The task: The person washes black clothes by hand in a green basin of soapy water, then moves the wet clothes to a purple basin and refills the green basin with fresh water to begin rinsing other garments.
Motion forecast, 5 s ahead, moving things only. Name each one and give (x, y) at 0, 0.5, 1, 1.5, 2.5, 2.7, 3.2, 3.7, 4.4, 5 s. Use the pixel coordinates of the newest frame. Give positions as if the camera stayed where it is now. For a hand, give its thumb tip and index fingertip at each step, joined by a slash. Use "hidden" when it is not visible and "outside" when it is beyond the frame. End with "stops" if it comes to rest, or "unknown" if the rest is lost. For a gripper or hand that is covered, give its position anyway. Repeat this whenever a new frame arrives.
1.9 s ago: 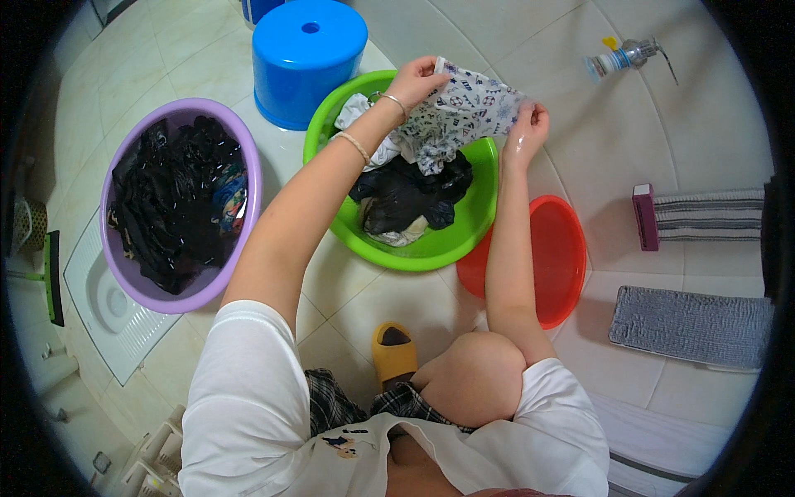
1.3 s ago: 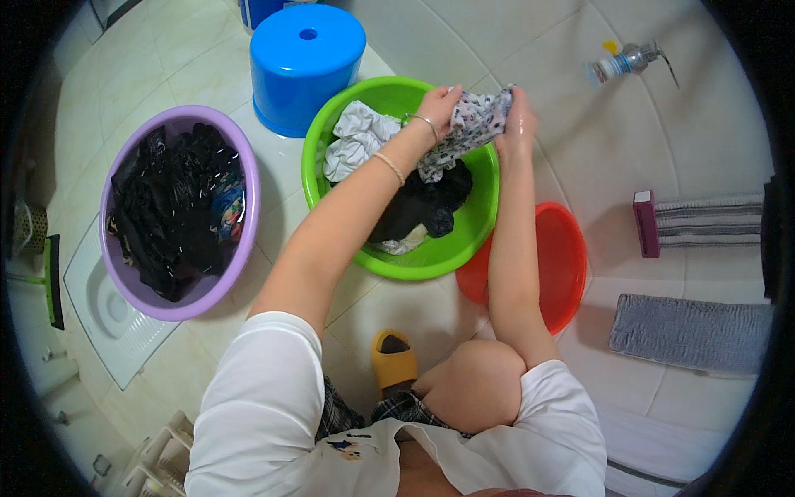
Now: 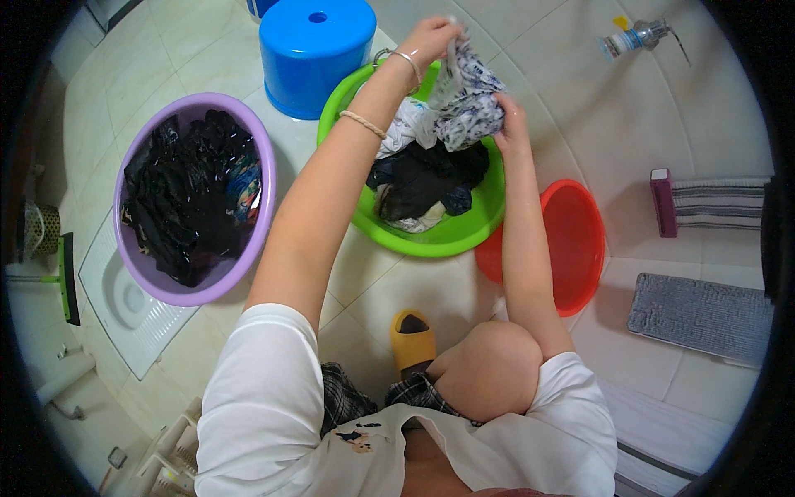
white floral patterned garment: (470, 99) (447, 102) (468, 111) (490, 92) (451, 107) (463, 119) (473, 123) (491, 108) (473, 132) (487, 96)
left hand: (462, 30)/(463, 37) (437, 68)/(456, 81) (499, 78)/(496, 90) (507, 53)/(511, 57) (459, 80)/(475, 86) (458, 92)/(475, 100) (453, 139)/(432, 120) (499, 82)/(499, 85) (476, 65)/(490, 74) (520, 71)/(506, 71)
right hand: (494, 93)/(487, 91) (447, 83)/(447, 88) (494, 88)/(481, 87) (481, 103)/(463, 103) (461, 87)/(470, 85) (484, 78)/(489, 92) (483, 95)/(483, 92) (523, 114)/(522, 108) (470, 83)/(469, 74) (505, 97)/(500, 103)

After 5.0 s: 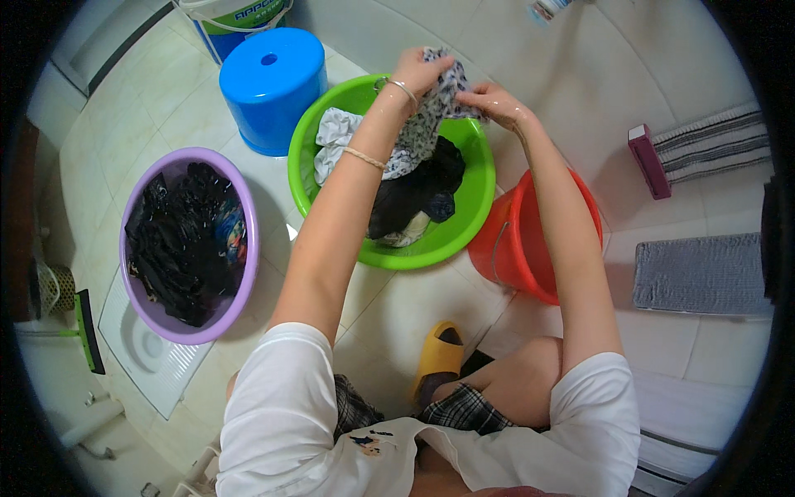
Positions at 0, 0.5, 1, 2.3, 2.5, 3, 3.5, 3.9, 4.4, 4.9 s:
white floral patterned garment: (439, 97) (423, 134) (443, 113) (446, 126) (448, 109) (423, 97) (399, 118) (441, 120) (436, 120) (444, 118)
left hand: (461, 63)/(450, 67) (422, 68)/(438, 73) (437, 74)/(452, 82) (470, 45)/(452, 56) (430, 58)/(431, 86) (418, 77)/(434, 82) (426, 87)/(443, 90) (455, 86)/(444, 98) (413, 102)/(431, 99) (429, 80)/(434, 91)
right hand: (457, 94)/(458, 100) (411, 93)/(415, 88) (443, 82)/(444, 75) (445, 87)/(446, 68) (457, 70)/(456, 69) (429, 80)/(438, 77) (412, 105)/(420, 105) (450, 92)/(435, 104) (432, 77)/(423, 88) (453, 117)/(448, 108)

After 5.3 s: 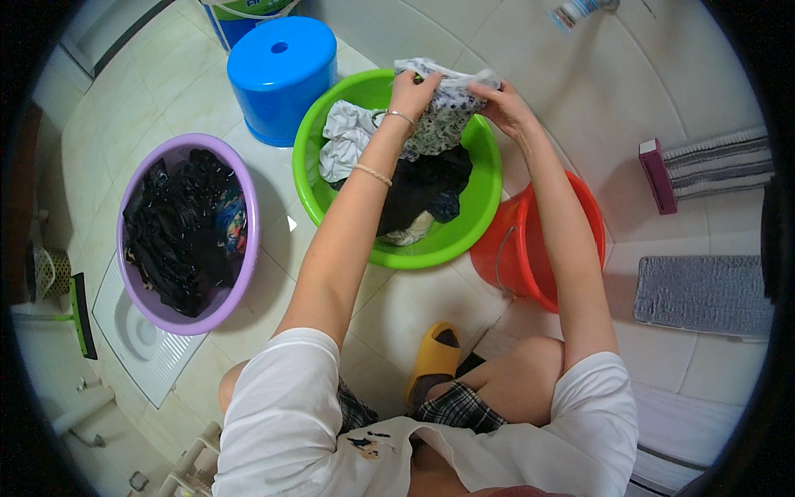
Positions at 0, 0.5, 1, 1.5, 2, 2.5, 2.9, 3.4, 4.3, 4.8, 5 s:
white floral patterned garment: (445, 107) (442, 120) (422, 110) (454, 105) (463, 112) (457, 94) (455, 116) (465, 97) (442, 105) (479, 78) (451, 68)
left hand: (445, 75)/(430, 82) (452, 95)/(440, 98) (424, 66)/(427, 72) (459, 98)/(450, 106) (469, 101)/(473, 110) (447, 61)/(456, 67) (451, 62)/(458, 70) (443, 120)/(439, 114) (432, 56)/(427, 67) (482, 31)/(489, 29) (419, 15)/(425, 10)
right hand: (474, 84)/(471, 77) (454, 86)/(461, 75) (463, 96)/(458, 84) (485, 69)/(473, 71) (478, 62)/(467, 65) (501, 63)/(491, 64) (468, 80)/(471, 76) (489, 66)/(477, 56) (482, 70)/(477, 70) (446, 112)/(439, 108) (466, 77)/(452, 81)

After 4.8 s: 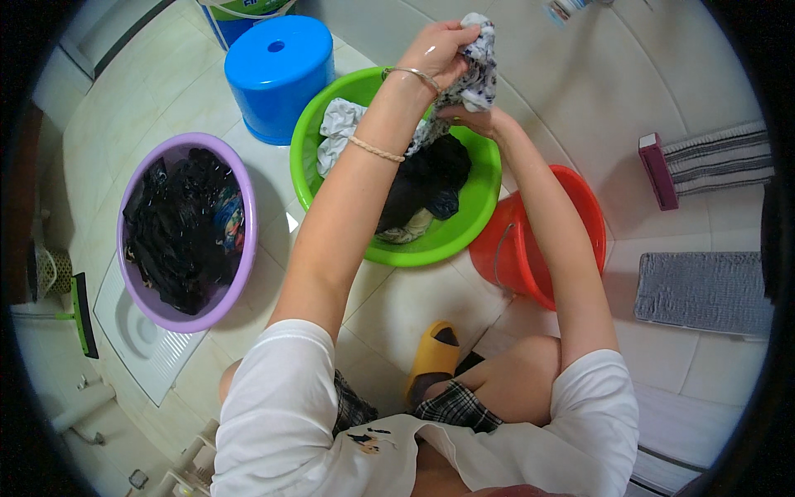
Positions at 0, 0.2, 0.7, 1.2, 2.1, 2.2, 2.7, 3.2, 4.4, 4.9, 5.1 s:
white floral patterned garment: (473, 75) (445, 64) (435, 123) (460, 73) (430, 95) (435, 95) (444, 98) (443, 102) (422, 119) (443, 96) (446, 103)
left hand: (475, 26)/(482, 25) (411, 12)/(418, 7) (417, 76)/(431, 85) (434, 32)/(448, 47) (385, 83)/(401, 84) (396, 87)/(416, 92) (414, 94)/(435, 97) (414, 92)/(440, 92) (430, 92)/(442, 90) (448, 77)/(440, 68) (445, 75)/(438, 71)
right hand: (441, 109)/(435, 105) (461, 73)/(447, 78) (430, 78)/(435, 86) (419, 118)/(409, 114) (453, 66)/(448, 76) (454, 65)/(449, 75) (454, 67)/(447, 80) (442, 70)/(439, 84) (421, 90)/(430, 98) (454, 65)/(438, 76) (454, 72)/(443, 82)

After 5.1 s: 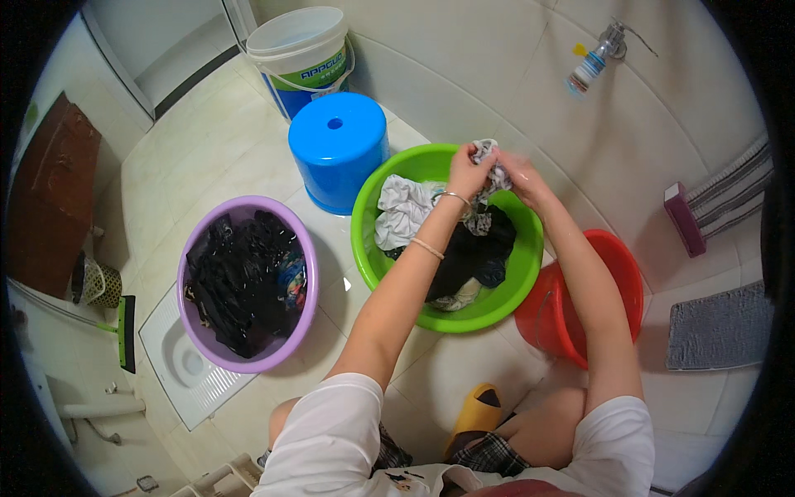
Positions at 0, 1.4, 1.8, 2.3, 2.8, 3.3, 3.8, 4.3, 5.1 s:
white floral patterned garment: (488, 178) (489, 196) (486, 165) (451, 190) (466, 168) (479, 169) (468, 170) (485, 184) (472, 185)
left hand: (486, 152)/(479, 147) (490, 166)/(487, 179) (481, 127)/(491, 132) (451, 158)/(464, 159) (421, 176)/(421, 182) (452, 169)/(459, 178) (453, 150)/(443, 142) (446, 163)/(440, 161) (475, 152)/(473, 151)
right hand: (494, 147)/(485, 157) (490, 141)/(489, 140) (493, 151)/(466, 170) (455, 158)/(454, 158) (492, 124)/(486, 130) (501, 128)/(498, 134) (524, 135)/(522, 137) (529, 127)/(528, 129) (495, 138)/(496, 142)

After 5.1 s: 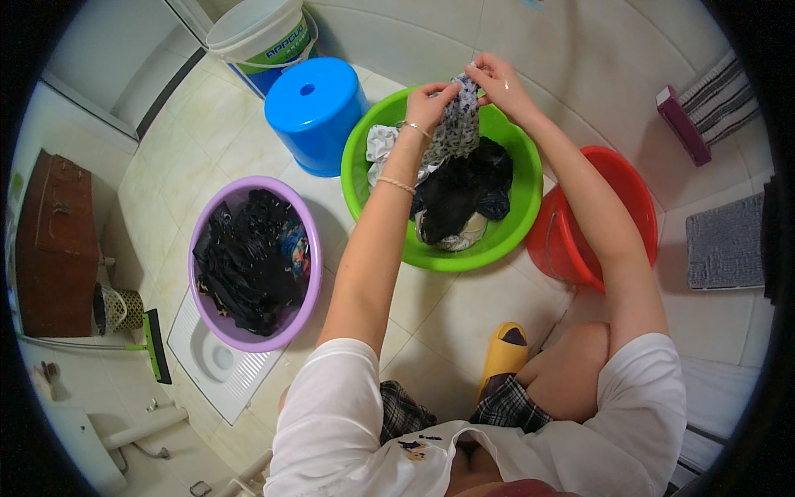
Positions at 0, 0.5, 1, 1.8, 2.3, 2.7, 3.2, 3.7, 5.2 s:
white floral patterned garment: (457, 119) (463, 100) (453, 124) (456, 122) (465, 124) (458, 108) (471, 120) (455, 121) (446, 132)
left hand: (453, 87)/(452, 86) (429, 84)/(429, 86) (432, 105)/(418, 93) (435, 86)/(450, 90) (448, 80)/(459, 79) (424, 85)/(440, 82) (441, 92)/(458, 102) (430, 82)/(454, 90) (438, 99)/(456, 103)
right hand: (470, 68)/(472, 72) (508, 58)/(503, 59) (493, 111)/(495, 98) (450, 82)/(452, 85) (465, 85)/(450, 109) (470, 73)/(459, 83) (466, 77)/(472, 85) (452, 113)/(452, 110) (438, 100)/(432, 97)

